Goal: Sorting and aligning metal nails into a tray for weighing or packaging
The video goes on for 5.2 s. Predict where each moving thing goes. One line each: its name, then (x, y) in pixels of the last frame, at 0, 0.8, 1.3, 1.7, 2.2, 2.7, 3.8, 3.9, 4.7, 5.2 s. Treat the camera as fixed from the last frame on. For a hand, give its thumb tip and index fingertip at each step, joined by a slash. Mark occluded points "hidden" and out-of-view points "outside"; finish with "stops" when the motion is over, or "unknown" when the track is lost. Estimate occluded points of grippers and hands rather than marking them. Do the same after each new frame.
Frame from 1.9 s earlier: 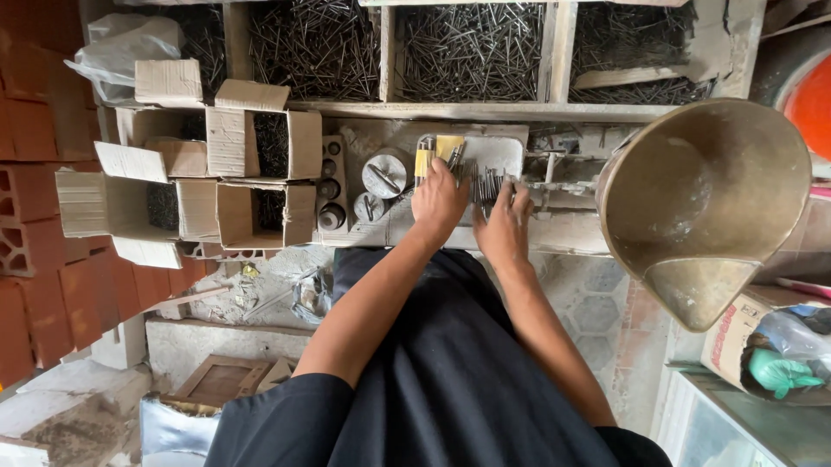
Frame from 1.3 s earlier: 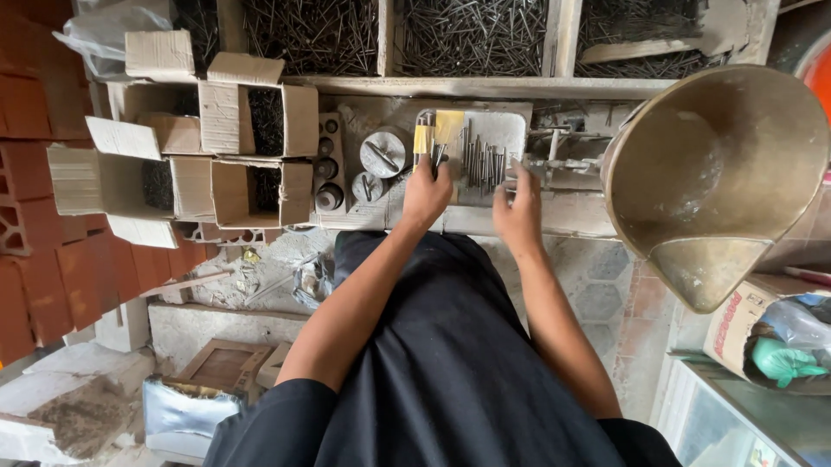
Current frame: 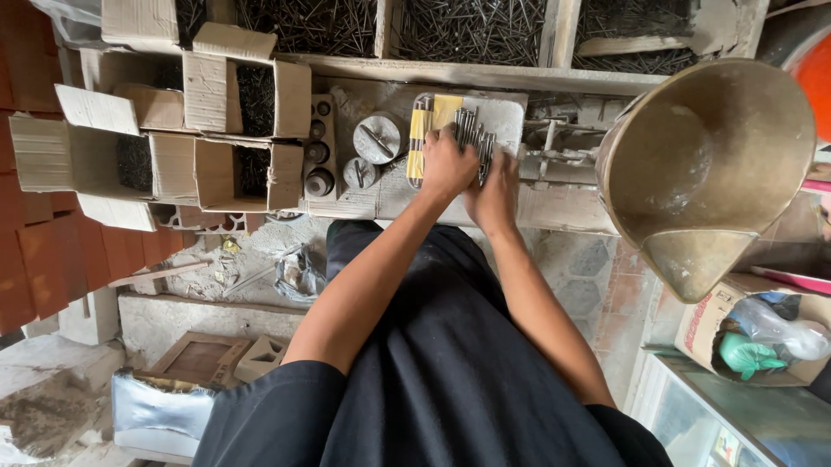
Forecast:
bunch of long metal nails: (473, 140) (470, 133) (465, 138) (443, 123) (431, 126) (438, 143) (343, 203) (340, 204) (346, 212) (382, 185)
left hand: (468, 151)/(454, 129) (481, 151)/(468, 145) (482, 144)/(468, 145) (457, 126)/(460, 134) (433, 105)/(439, 110) (445, 131)/(452, 144) (318, 136)/(366, 172) (320, 145)/(369, 159) (340, 153)/(378, 204) (365, 152)/(395, 195)
right hand: (469, 177)/(494, 145) (467, 160)/(462, 146) (456, 150)/(458, 127) (449, 163)/(458, 132) (487, 158)/(481, 128) (485, 127)/(456, 117) (393, 129)/(376, 162) (388, 126)/(372, 164) (395, 148)/(364, 127) (386, 176)/(400, 170)

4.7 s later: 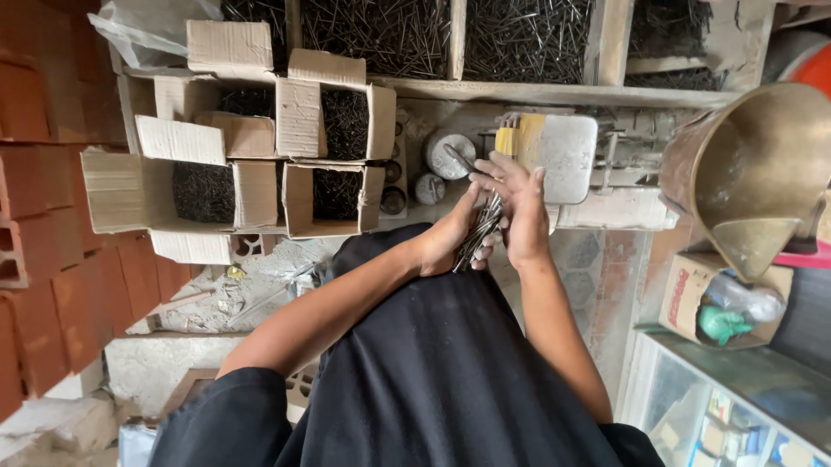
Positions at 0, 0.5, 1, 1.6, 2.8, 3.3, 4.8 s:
bunch of long metal nails: (479, 232) (508, 205) (500, 204) (490, 179) stops
left hand: (477, 179)/(505, 222) (498, 176)/(518, 212) (485, 172)/(514, 199) (473, 151)/(502, 176) (471, 150)/(501, 167) (490, 157)/(499, 159) (489, 161)/(497, 154)
right hand: (547, 172)/(492, 153) (514, 196)/(520, 189) (551, 159)/(543, 156) (515, 171)/(522, 163) (494, 182)/(503, 176) (532, 159)/(525, 158) (515, 158)/(513, 154)

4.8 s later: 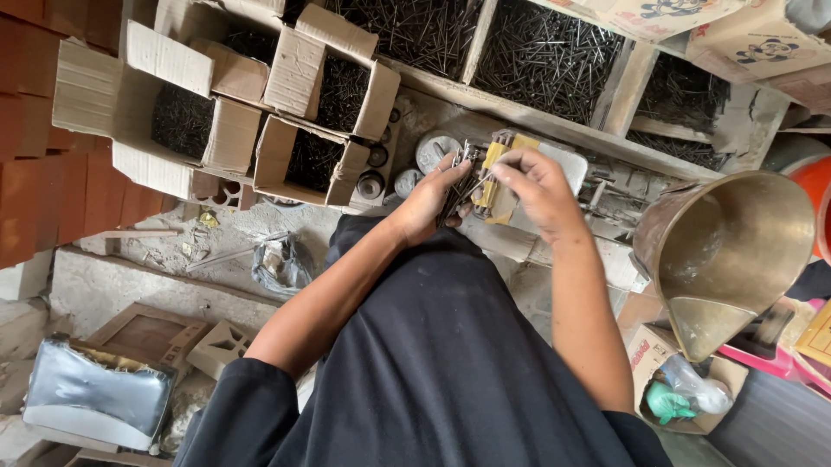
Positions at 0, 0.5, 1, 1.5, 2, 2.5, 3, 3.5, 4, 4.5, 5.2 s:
bunch of long metal nails: (460, 183) (462, 178) (457, 180) (454, 178) (450, 169) (448, 165) (445, 161) (440, 153) (441, 159) stops
left hand: (467, 163)/(478, 161) (462, 153)/(478, 155) (448, 141)/(471, 146) (433, 136)/(480, 146) (428, 134)/(468, 133) (419, 128)/(463, 125) (412, 124)/(459, 117) (402, 116)/(450, 108) (402, 120)/(458, 114) (408, 121)/(456, 115) (458, 173)/(455, 121)
right hand: (491, 167)/(491, 163) (480, 178)/(488, 176) (456, 204)/(467, 201) (515, 161)/(523, 168) (441, 209)/(457, 216) (449, 211)/(450, 217) (448, 205)/(451, 210) (446, 219)/(449, 218) (562, 158)/(565, 141) (455, 205)/(459, 200) (462, 207)/(454, 212)

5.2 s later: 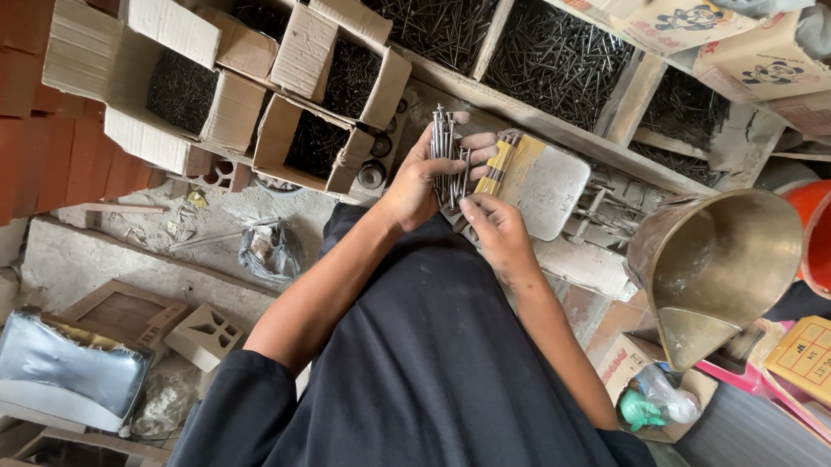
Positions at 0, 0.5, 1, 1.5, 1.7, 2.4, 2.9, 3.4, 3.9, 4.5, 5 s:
bunch of long metal nails: (447, 156) (446, 158) (449, 160) (447, 160) (443, 162) (457, 178) (457, 184) (458, 174) (460, 158) (456, 141) (454, 150)
left hand: (465, 167)/(466, 114) (468, 169)/(465, 116) (470, 172)/(469, 121) (470, 171)/(467, 121) (465, 175)/(463, 124) (474, 193)/(480, 150) (474, 155)/(489, 146) (456, 134)/(490, 142) (431, 109)/(486, 113) (417, 97)/(476, 93) (409, 103)/(476, 103)
right hand: (465, 202)/(457, 207) (473, 202)/(458, 203) (459, 203)/(452, 202) (472, 194)/(462, 198) (487, 183)/(487, 173) (473, 185)/(475, 178) (493, 173)/(491, 170) (580, 133)/(586, 116) (479, 184)/(491, 179) (454, 194)/(465, 192) (471, 198)/(474, 192)

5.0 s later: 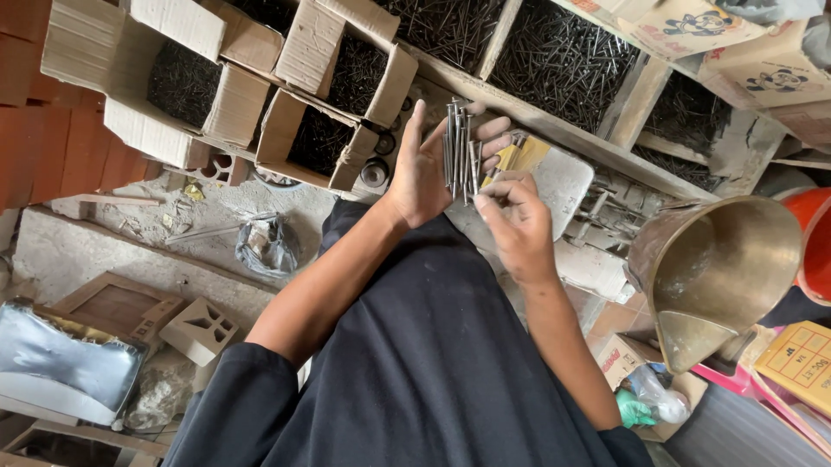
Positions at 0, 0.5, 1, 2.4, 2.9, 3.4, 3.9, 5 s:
bunch of long metal nails: (460, 150) (443, 157) (438, 161) (453, 154) (456, 160) (456, 165) (450, 167) (468, 179)
single long metal nail: (474, 171) (536, 132) hidden hidden hidden hidden hidden hidden
left hand: (416, 102)/(483, 104) (409, 112)/(471, 109) (398, 119)/(461, 111) (420, 107)/(479, 106) (431, 114)/(484, 112) (432, 122)/(484, 117) (426, 122)/(480, 119) (435, 139)/(488, 125)
right hand: (476, 199)/(479, 193) (524, 171)/(524, 168) (465, 196)/(467, 190) (501, 173)/(498, 169) (478, 182)/(474, 196) (486, 183)/(503, 179) (492, 187)/(517, 159) (497, 206)/(500, 200)

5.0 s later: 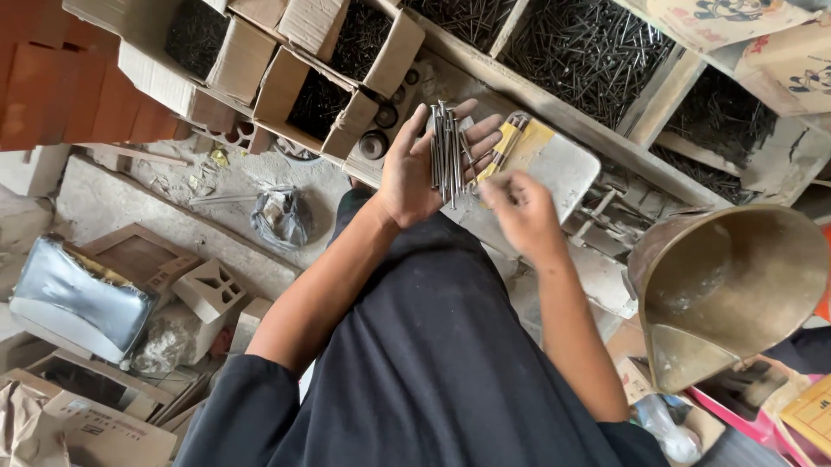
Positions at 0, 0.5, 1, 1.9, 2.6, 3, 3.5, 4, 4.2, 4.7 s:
bunch of long metal nails: (448, 153) (464, 155) (415, 114) (385, 129) (381, 142) (362, 143) (338, 131) (353, 144) (353, 143) (358, 135)
single long metal nail: hidden hidden hidden hidden hidden hidden hidden (347, 99) outside hidden
left hand: (416, 106)/(474, 99) (481, 154)/(497, 106) (434, 116)/(447, 75) (397, 116)/(418, 104) (389, 136)/(426, 116) (371, 137)/(407, 119) (344, 124)/(378, 101) (369, 142)/(398, 121) (364, 142)/(395, 121) (367, 133)/(398, 113)
right hand: (479, 188)/(485, 182) (499, 187)/(496, 192) (458, 141)/(440, 159) (391, 92)/(394, 77) (400, 82)/(412, 74) (375, 27)/(385, 35) (327, 18)/(323, 18) (344, 68)/(347, 60) outside (331, 70)/(338, 76)

